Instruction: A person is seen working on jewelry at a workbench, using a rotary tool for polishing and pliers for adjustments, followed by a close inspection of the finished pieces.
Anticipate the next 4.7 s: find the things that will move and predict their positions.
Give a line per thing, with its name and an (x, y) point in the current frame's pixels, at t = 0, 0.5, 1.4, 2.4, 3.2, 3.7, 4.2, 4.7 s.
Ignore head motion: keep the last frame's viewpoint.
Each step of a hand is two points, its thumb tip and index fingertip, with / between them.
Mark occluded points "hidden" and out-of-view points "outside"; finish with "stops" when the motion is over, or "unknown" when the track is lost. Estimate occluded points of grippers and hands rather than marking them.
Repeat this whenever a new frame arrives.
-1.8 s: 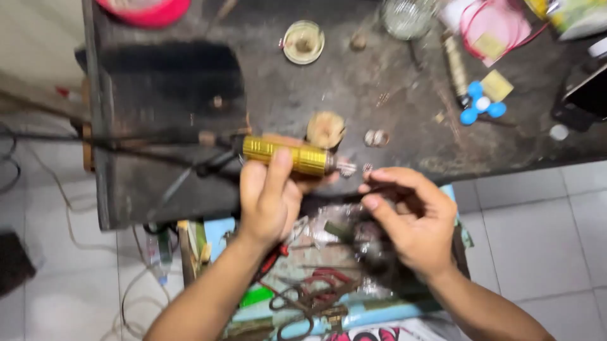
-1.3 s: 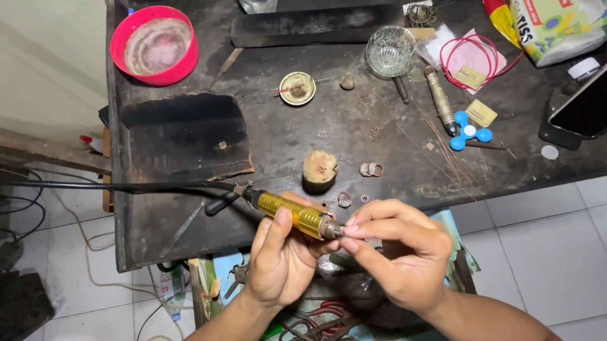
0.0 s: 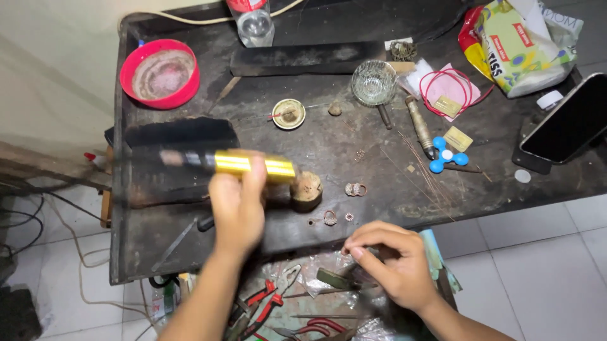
gold rotary tool handpiece: (254, 167) (273, 94) (250, 166) (270, 219) (271, 225) (268, 228) (259, 239) (243, 250)
left hand: (257, 160)/(267, 163) (285, 97)/(272, 102) (248, 160)/(274, 165) (263, 212)/(293, 218) (265, 220)/(292, 225) (264, 224)/(289, 228) (258, 235)/(280, 236) (245, 250)/(264, 242)
right hand: (351, 248)/(348, 252) (344, 242)/(342, 244) (351, 231)/(346, 224) (320, 241)/(317, 244) (322, 258)/(323, 262) (322, 263)/(321, 267) (327, 264)/(324, 270) (327, 274)/(321, 268)

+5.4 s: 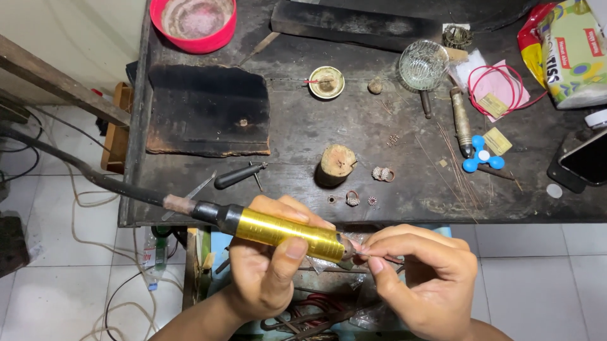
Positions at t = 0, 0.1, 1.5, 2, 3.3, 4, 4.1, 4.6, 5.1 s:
gold rotary tool handpiece: (287, 235) (287, 236) (296, 225) (294, 222) (306, 217) (306, 217) (306, 217) (310, 218) (352, 250)
left hand: (299, 240)/(302, 222) (300, 241)/(303, 221) (303, 227)/(313, 219) (299, 222)/(311, 217) (305, 209)/(333, 222) (303, 208)/(330, 221) (304, 208)/(331, 219) (308, 209)/(334, 226) (362, 258)/(362, 246)
right hand: (371, 255)/(365, 258) (372, 255)/(364, 258) (370, 264)/(369, 267) (370, 266)/(364, 265) (365, 270)/(361, 273) (364, 270)/(359, 277) (362, 270)/(359, 278) (368, 269)/(360, 275) (391, 291)/(385, 262)

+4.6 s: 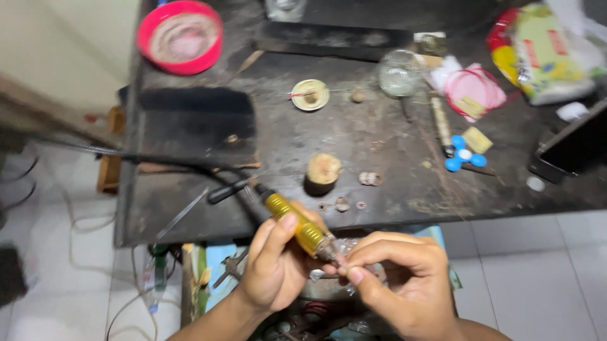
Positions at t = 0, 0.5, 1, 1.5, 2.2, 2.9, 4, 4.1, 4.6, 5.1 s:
gold rotary tool handpiece: (296, 224) (338, 252) (328, 287) (329, 302) (243, 220) stops
dark metal shears: (296, 332) (296, 332) (296, 332) (296, 332) (296, 332) (302, 292) (340, 284) (341, 283) (336, 282) (343, 275)
left hand: (293, 215)/(320, 230) (348, 259)/(348, 248) (333, 298)/(333, 276) (325, 308)/(338, 294) (254, 224)/(253, 203) stops
right hand: (349, 268)/(343, 275) (381, 290)/(375, 263) (339, 298)/(336, 281) (338, 318)/(340, 284) (385, 277)/(384, 271) (343, 291)/(339, 290) (377, 300)/(370, 289) (376, 301)/(371, 290) (340, 327)/(340, 315) (336, 318)/(334, 302)

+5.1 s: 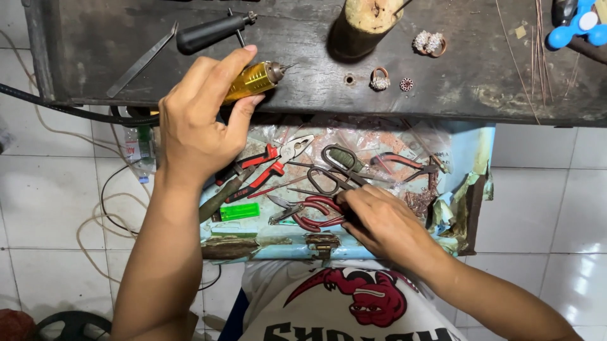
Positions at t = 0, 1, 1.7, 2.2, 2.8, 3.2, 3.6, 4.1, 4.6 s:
gold rotary tool handpiece: (239, 84) (242, 85) (293, 41) (187, 59) (305, 29) (307, 31) (304, 33) (306, 31) (308, 28)
red-handled long-nose pliers: (332, 211) (336, 183) stops
left hand: (252, 90)/(252, 53) (250, 92)/(255, 55) (315, 56)/(337, 15) (210, 70)/(205, 3) (331, 44)/outside stops
right hand: (343, 218)/(342, 202) (342, 220)/(334, 207) (391, 26)/(385, 19) (390, 28)/(391, 18) (404, 28)/(395, 21) (409, 31)/(397, 21) (411, 33)/(392, 25) (409, 32)/(390, 27) (405, 33)/(387, 25)

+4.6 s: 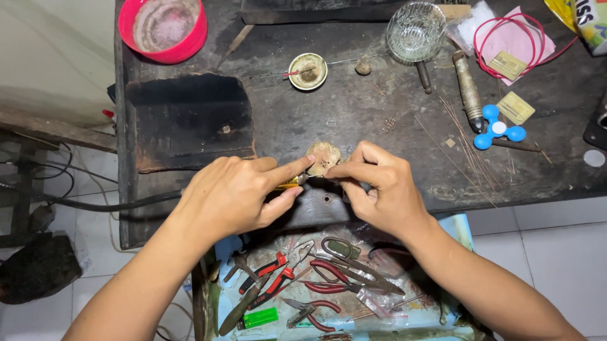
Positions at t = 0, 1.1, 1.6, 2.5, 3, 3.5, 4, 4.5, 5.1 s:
gold rotary tool handpiece: (277, 185) (280, 186) (279, 202) (272, 247) (271, 253) (263, 276) (265, 285) (269, 287) (267, 291)
left hand: (296, 193)/(311, 159) (300, 190)/(312, 163) (302, 210)/(309, 181) (307, 262)/(303, 222) (307, 273)/(300, 228) (301, 299)/(291, 256) (303, 311)/(296, 268) (304, 317)/(303, 270) (296, 325)/(303, 273)
right hand: (343, 174)/(326, 175) (344, 170)/(333, 177) (348, 185)/(334, 197) (354, 244)/(341, 246) (357, 248)/(339, 252) (355, 262)/(342, 244) (335, 299)/(328, 289) (337, 299)/(335, 297) (338, 300)/(339, 302)

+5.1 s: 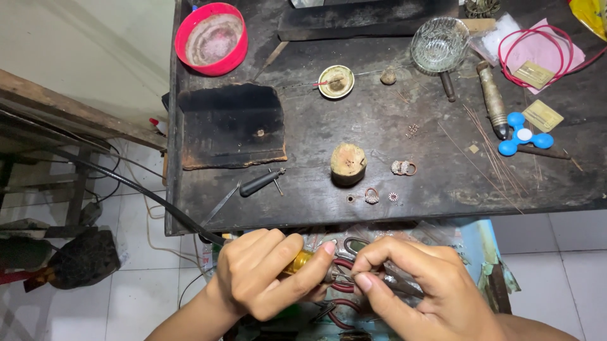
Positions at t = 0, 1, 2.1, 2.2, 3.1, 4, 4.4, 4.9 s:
gold rotary tool handpiece: (298, 261) (297, 113) (316, 146) (319, 189) (349, 235) (287, 163) (309, 156) (311, 168)
copper ring with white stone cluster: (372, 196) (372, 196) (372, 196) (372, 196) (372, 196) (375, 160) (376, 142) (361, 147)
left hand: (322, 291)/(329, 249) (310, 122)/(285, 120) (337, 156)/(328, 134) (345, 198)/(333, 176) (376, 277)/(343, 259) (287, 171)/(282, 155) (322, 161)/(306, 144) (324, 173)/(304, 156)
right hand: (360, 274)/(360, 279) (380, 234)/(377, 241) (373, 286)/(357, 275) (354, 262)/(350, 256) (398, 236)/(395, 238) (367, 199)/(359, 191) (370, 144)/(370, 128) (362, 149)/(356, 135)

